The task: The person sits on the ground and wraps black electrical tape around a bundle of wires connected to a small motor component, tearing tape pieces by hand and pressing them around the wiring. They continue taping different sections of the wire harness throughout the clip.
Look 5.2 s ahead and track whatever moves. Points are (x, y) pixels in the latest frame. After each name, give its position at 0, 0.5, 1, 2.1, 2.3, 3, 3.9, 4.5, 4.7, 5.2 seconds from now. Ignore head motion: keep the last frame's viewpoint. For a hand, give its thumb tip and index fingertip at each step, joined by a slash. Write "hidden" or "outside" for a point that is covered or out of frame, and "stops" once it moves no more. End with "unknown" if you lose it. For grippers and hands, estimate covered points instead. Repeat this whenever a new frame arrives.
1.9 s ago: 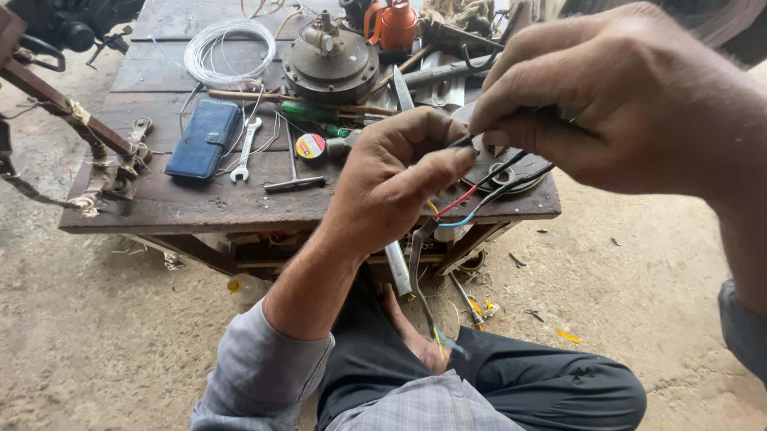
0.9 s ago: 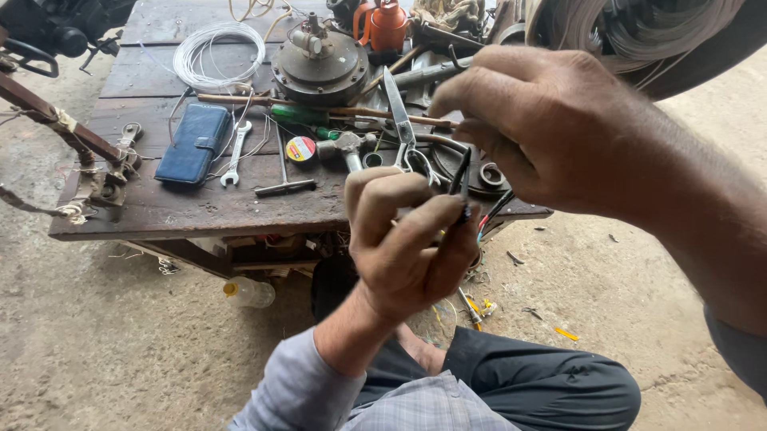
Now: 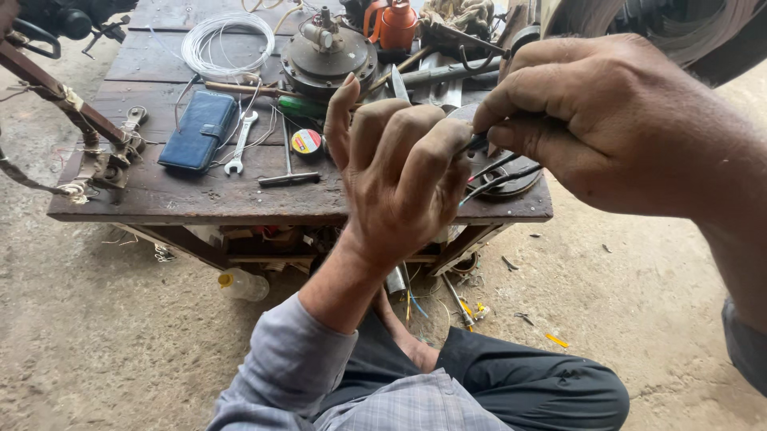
black electrical tape roll: hidden hidden hidden (510, 132) (501, 130) hidden hidden hidden hidden (525, 205)
grey cable with colored wire bundle: (467, 189) (475, 190) (448, 198) (476, 157) (476, 162) (448, 197) (437, 176) (470, 191) (494, 183) (467, 201)
left hand: (477, 144)/(464, 119) (487, 169)/(469, 166) (470, 127)/(469, 130) (485, 161)/(471, 150) (481, 146)/(485, 133) (456, 130)/(460, 134) (477, 176)/(492, 164) (477, 169)/(475, 147) (481, 199)/(476, 179) (467, 223)/(478, 142)
right hand: (497, 140)/(492, 120) (484, 132)/(486, 111) (489, 170)/(489, 140) (513, 113)/(511, 93) (511, 114)/(515, 96) (493, 161)/(487, 133) (501, 149)/(502, 135) (522, 180)/(511, 149) (566, 159)/(535, 147) (500, 197)/(515, 203)

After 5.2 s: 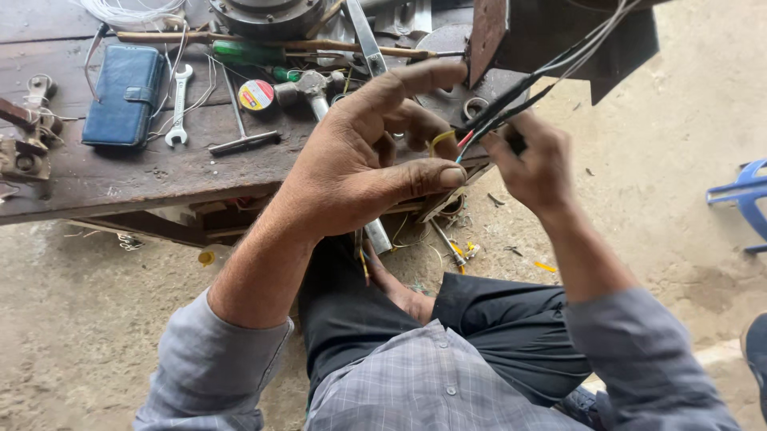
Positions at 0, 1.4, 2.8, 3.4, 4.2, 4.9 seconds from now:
black electrical tape roll: (513, 140) (537, 235) (497, 124) (509, 141) (492, 116) (490, 118)
grey cable with colored wire bundle: (453, 148) (447, 162) (446, 116) (473, 90) (458, 110) (445, 133)
left hand: (456, 177)/(460, 69) (407, 171)/(427, 157) (448, 114)/(459, 80) (460, 119)/(469, 82) (442, 120)/(453, 33) (450, 120)/(461, 80)
right hand: (485, 134)/(502, 139) (562, 263)/(546, 242) (534, 134)/(507, 134) (510, 118)/(491, 98) (500, 89)/(484, 59) (494, 92)/(488, 55)

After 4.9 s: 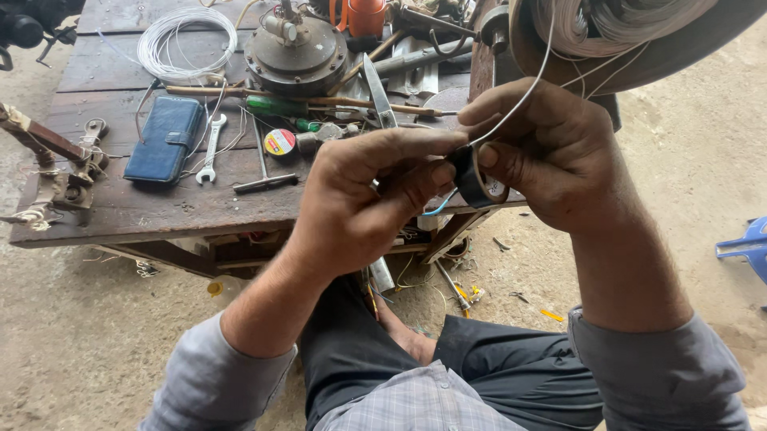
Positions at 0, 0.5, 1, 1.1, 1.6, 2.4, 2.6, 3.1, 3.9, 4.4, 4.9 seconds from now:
black electrical tape roll: (479, 175) (478, 175) (501, 190) (463, 141) (504, 194) (479, 96) (500, 115) (516, 176) (513, 111) (511, 122) (505, 193)
grey cable with colored wire bundle: (441, 186) (438, 183) (456, 149) (443, 159) (465, 158) (468, 139) (487, 139) (442, 205) (498, 136) (424, 160) (391, 136)
left hand: (444, 177)/(453, 146) (459, 156)/(449, 158) (458, 163)/(446, 147) (453, 166)/(441, 150) (464, 185)/(446, 169) (494, 147)/(470, 137) (503, 146)/(477, 135) (478, 154)/(481, 183) (501, 154)/(474, 134) (499, 198)/(468, 90) (490, 173)/(505, 145)
right hand: (483, 154)/(477, 125) (479, 152)/(467, 130) (522, 152)/(482, 150) (548, 173)/(487, 129) (475, 273)/(500, 192) (494, 119)/(521, 83) (518, 128)/(520, 98) (532, 184)/(499, 113) (543, 143)/(542, 109) (552, 136)/(573, 112) (526, 154)/(529, 134)

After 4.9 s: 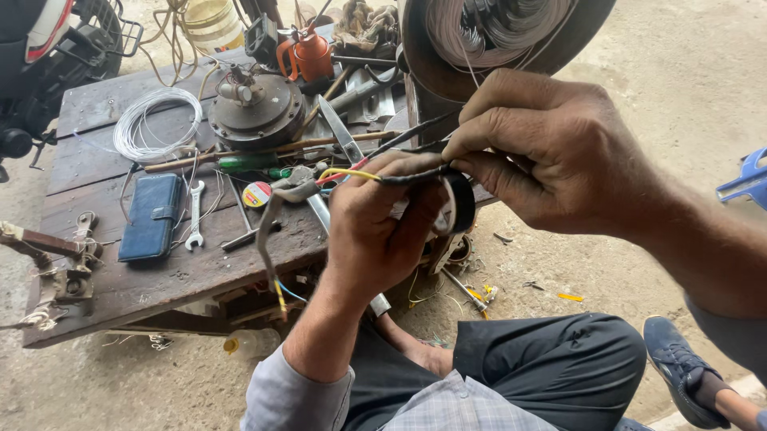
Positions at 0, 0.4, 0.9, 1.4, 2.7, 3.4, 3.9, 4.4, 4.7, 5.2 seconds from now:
black electrical tape roll: (453, 204) (428, 179) (433, 172) (449, 214) (452, 217) (433, 161) (442, 188) (432, 224) (447, 149) (442, 226)
grey cable with colored wire bundle: (338, 176) (354, 187) (342, 212) (337, 199) (349, 192) (364, 217) (358, 197) (363, 215) (363, 212) (347, 218)
left hand: (436, 188)/(441, 161) (405, 179)/(440, 183) (426, 205)/(427, 134) (433, 197)/(445, 169) (439, 202)/(453, 173) (435, 226)/(408, 145) (440, 205)/(448, 160) (426, 218)/(448, 234) (437, 224)/(415, 146) (424, 212)/(431, 180)
right hand: (460, 166)/(456, 148) (449, 182)/(452, 154) (458, 173)/(466, 147) (458, 176)/(449, 164) (472, 193)/(458, 176) (457, 180)/(471, 159) (481, 192)/(477, 173) (471, 193)/(462, 183) (461, 179)/(479, 164) (472, 202)/(459, 185)

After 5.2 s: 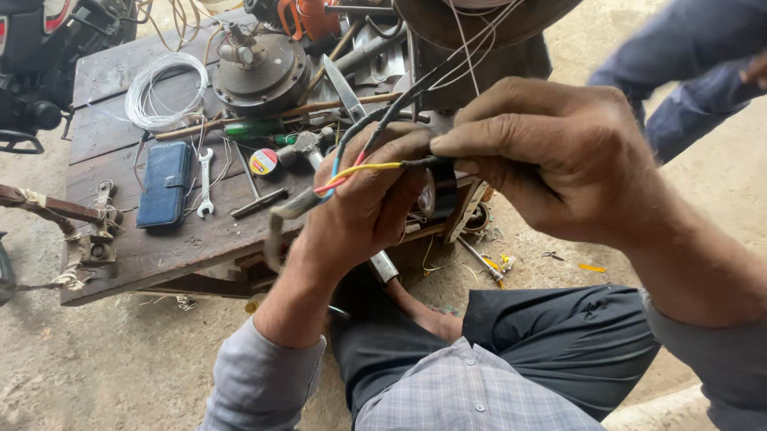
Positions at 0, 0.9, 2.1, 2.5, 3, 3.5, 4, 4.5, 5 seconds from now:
black electrical tape roll: (436, 192) (432, 156) (440, 198) (429, 211) (439, 181) (433, 222) (449, 152) (460, 193) (489, 214)
grey cable with colored wire bundle: (334, 183) (355, 185) (384, 191) (367, 182) (416, 196) (380, 193) (411, 198) (412, 219) (444, 243)
left hand: (419, 177)/(424, 142) (417, 180)/(436, 127) (430, 184)/(440, 144) (421, 197)/(448, 194) (439, 192)/(451, 128) (426, 208)/(451, 195) (482, 237)/(421, 114) (470, 206)/(446, 191) (518, 282)/(497, 220)
right hand: (465, 165)/(449, 145) (445, 163)/(462, 148) (461, 185)/(454, 168) (454, 180)/(448, 164) (457, 157)/(483, 155) (460, 196)/(456, 177) (456, 159)/(499, 159) (455, 173)/(488, 171) (469, 174)/(479, 157)

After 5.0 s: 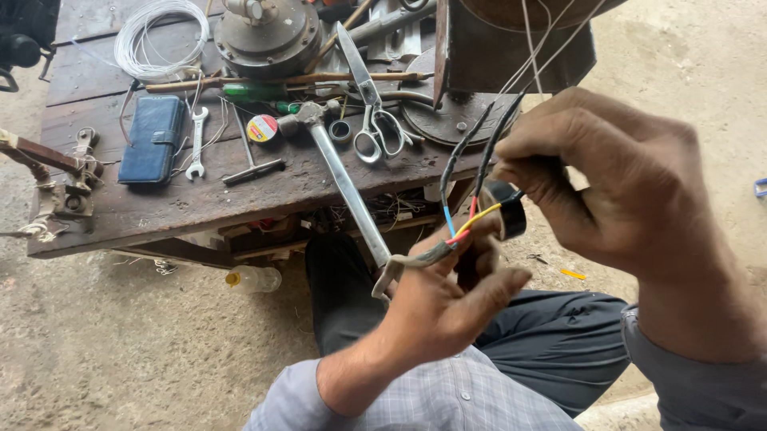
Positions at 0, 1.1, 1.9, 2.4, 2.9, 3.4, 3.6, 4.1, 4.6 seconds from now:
black electrical tape roll: (503, 210) (451, 201) (460, 182) (476, 197) (435, 230) (421, 128) (456, 129) (469, 183) hidden
grey cable with colored wire bundle: (459, 235) (457, 136) (440, 179) (435, 159) (440, 169) (458, 168) (436, 139) stops
left hand: (525, 283)/(509, 217) (464, 223)/(430, 169) (436, 185)/(418, 112) (431, 164)/(414, 100) (408, 210)/(428, 170) (436, 205)/(443, 175) (429, 176)/(432, 157) (421, 159)/(419, 127) (439, 175)/(443, 139)
right hand: (495, 164)/(511, 147) (466, 140)/(491, 130) (458, 168)/(441, 124) (477, 156)/(457, 142) (487, 227)/(465, 187) (408, 157)/(451, 120) (388, 144)/(404, 90) (454, 150)/(438, 136) (406, 84)/(405, 52)

